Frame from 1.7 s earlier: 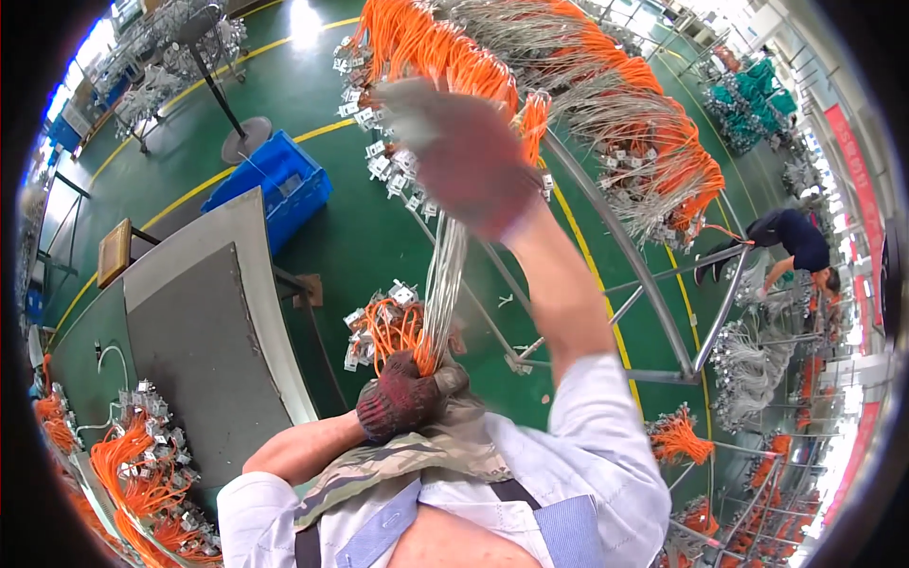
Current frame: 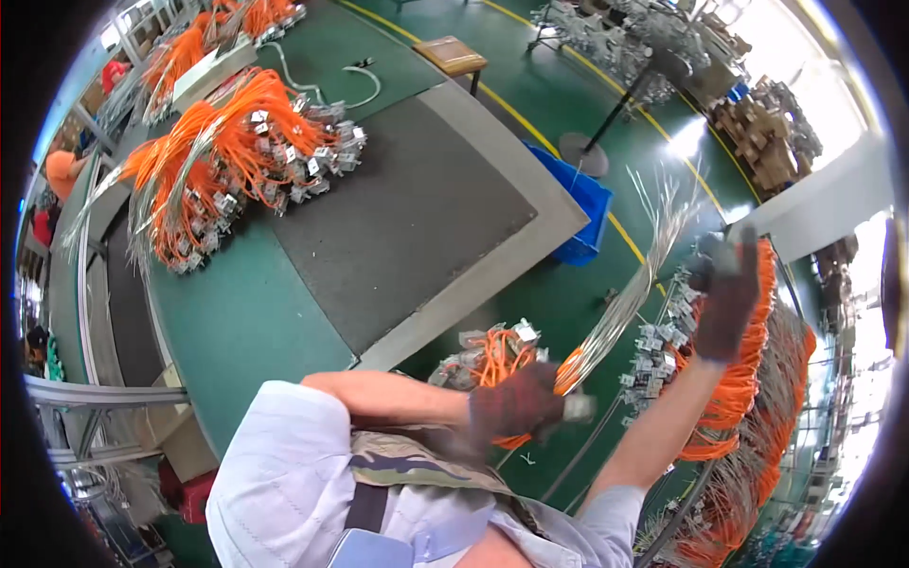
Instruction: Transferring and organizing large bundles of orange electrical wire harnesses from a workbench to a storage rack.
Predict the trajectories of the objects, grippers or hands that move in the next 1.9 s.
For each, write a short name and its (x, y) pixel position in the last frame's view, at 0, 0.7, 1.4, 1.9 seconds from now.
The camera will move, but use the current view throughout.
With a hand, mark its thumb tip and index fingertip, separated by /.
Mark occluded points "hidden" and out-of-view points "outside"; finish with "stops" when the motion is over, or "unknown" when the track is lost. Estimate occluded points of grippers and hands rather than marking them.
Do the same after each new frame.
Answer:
orange wire harness bundle: (533, 372) (481, 56) (258, 106) (295, 116)
left hand: (595, 408)/(580, 412) (357, 27)/(395, 9) (201, 141)/(211, 132) (227, 151)/(236, 154)
right hand: (728, 258)/(734, 239) (527, 71)/(563, 53) (295, 105)/(304, 78) (305, 122)/(316, 99)

